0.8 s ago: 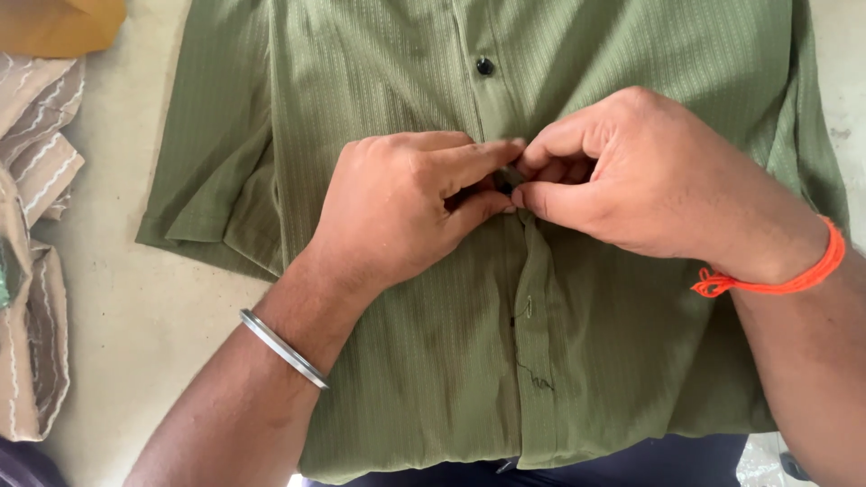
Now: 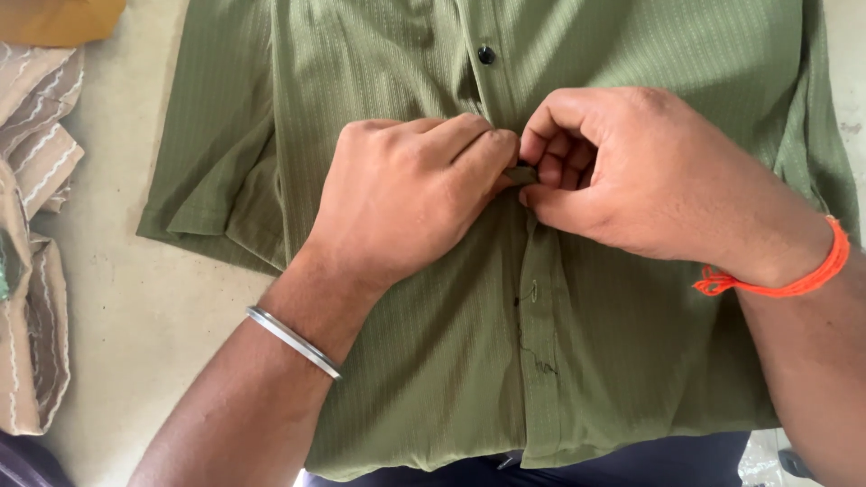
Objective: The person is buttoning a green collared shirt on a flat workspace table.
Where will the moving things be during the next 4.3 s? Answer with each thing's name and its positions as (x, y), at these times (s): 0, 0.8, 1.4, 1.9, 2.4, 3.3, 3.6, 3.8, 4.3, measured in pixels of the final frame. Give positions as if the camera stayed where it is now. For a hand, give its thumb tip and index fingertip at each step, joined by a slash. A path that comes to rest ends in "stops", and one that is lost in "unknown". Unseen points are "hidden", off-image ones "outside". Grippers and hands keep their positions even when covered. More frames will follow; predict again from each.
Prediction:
green collared shirt: (507, 124) (510, 129) (513, 133) (510, 137) (512, 133) (502, 128) (511, 114) (503, 101) (516, 110)
left hand: (505, 173)/(495, 153) (499, 162)/(499, 148) (501, 164)/(503, 148) (505, 175)/(498, 161) (511, 179)/(508, 162) (504, 173)/(477, 185) (469, 139)/(472, 136) (457, 134)/(468, 108) (474, 242)/(471, 64)
right hand: (531, 204)/(540, 174) (535, 168)/(547, 148) (535, 173)/(550, 159) (540, 165)/(556, 164) (540, 177)/(565, 174) (541, 154)/(538, 150) (581, 115)/(584, 116) (564, 131)/(589, 120) (580, 426)/(559, 377)

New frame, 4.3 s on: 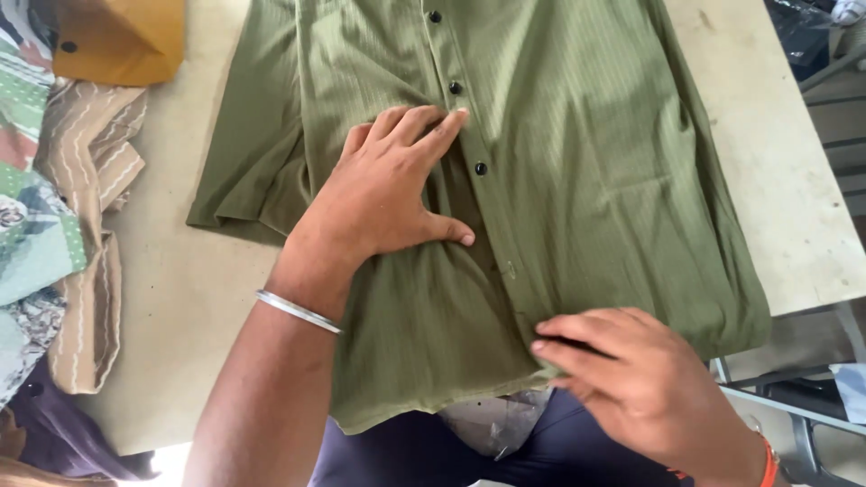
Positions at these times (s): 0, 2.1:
green collared shirt: (490, 143) (513, 184)
left hand: (463, 246)/(455, 111) (382, 423)/(346, 365)
right hand: (556, 390)/(536, 347) (690, 437)/(668, 372)

